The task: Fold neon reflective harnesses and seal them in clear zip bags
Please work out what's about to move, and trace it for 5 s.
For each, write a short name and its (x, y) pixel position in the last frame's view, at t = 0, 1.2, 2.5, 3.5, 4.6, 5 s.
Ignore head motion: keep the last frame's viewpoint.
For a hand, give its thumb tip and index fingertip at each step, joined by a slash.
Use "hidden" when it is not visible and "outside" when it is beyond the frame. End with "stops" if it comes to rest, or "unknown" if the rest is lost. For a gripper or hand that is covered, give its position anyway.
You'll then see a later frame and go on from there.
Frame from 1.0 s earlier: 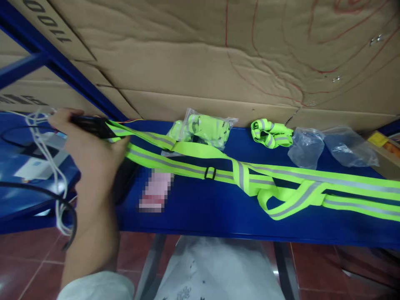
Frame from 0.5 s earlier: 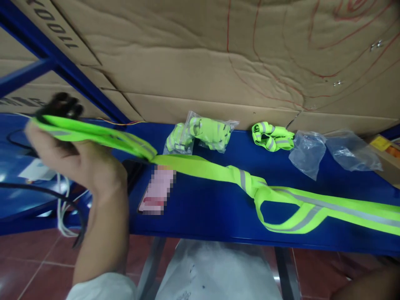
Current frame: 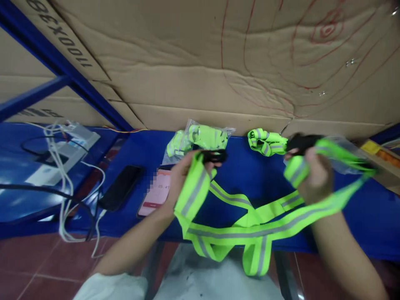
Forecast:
neon green reflective harness: (250, 223) (234, 223) (232, 231) (235, 222) stops
left hand: (215, 164)/(210, 156) (231, 188)/(229, 174) (232, 183)/(228, 180) (238, 196)/(238, 179) (242, 231)/(249, 221) (238, 233)/(248, 216)
right hand: (311, 146)/(294, 146) (240, 187)/(244, 187) (239, 196)/(232, 189) (232, 180)/(224, 181) (243, 167)/(238, 173) (248, 178)/(244, 172)

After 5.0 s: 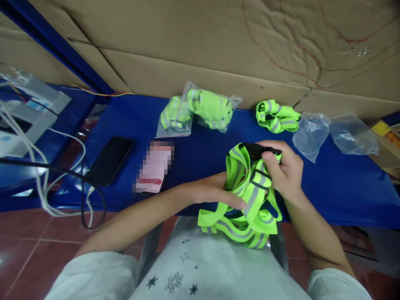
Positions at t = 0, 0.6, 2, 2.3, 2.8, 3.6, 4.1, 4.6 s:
neon green reflective harness: (247, 197) (251, 195) (256, 189) (254, 196) (250, 190) (244, 195) (253, 183) (244, 190)
left hand: (250, 209)/(258, 192) (256, 202)/(249, 207) (253, 197)/(261, 185) (247, 199)/(259, 202) (259, 198)/(253, 203) (254, 191)/(255, 190) (254, 206)/(260, 214) (255, 196)/(259, 192)
right hand: (263, 153)/(257, 146) (259, 144)/(259, 140) (254, 157)/(264, 158) (250, 174)/(252, 166) (250, 159)/(252, 155) (236, 176)/(230, 157) (265, 152)/(258, 159) (243, 152)/(244, 146)

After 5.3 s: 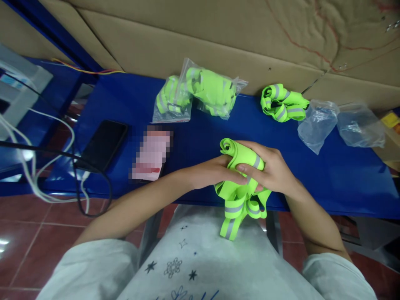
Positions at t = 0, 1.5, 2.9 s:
neon green reflective harness: (241, 183) (292, 136) hidden
left hand: (253, 186)/(255, 180) (248, 154)/(246, 152) (249, 168)/(246, 156)
right hand: (237, 168)/(233, 146) (353, 108)/(320, 99) unknown

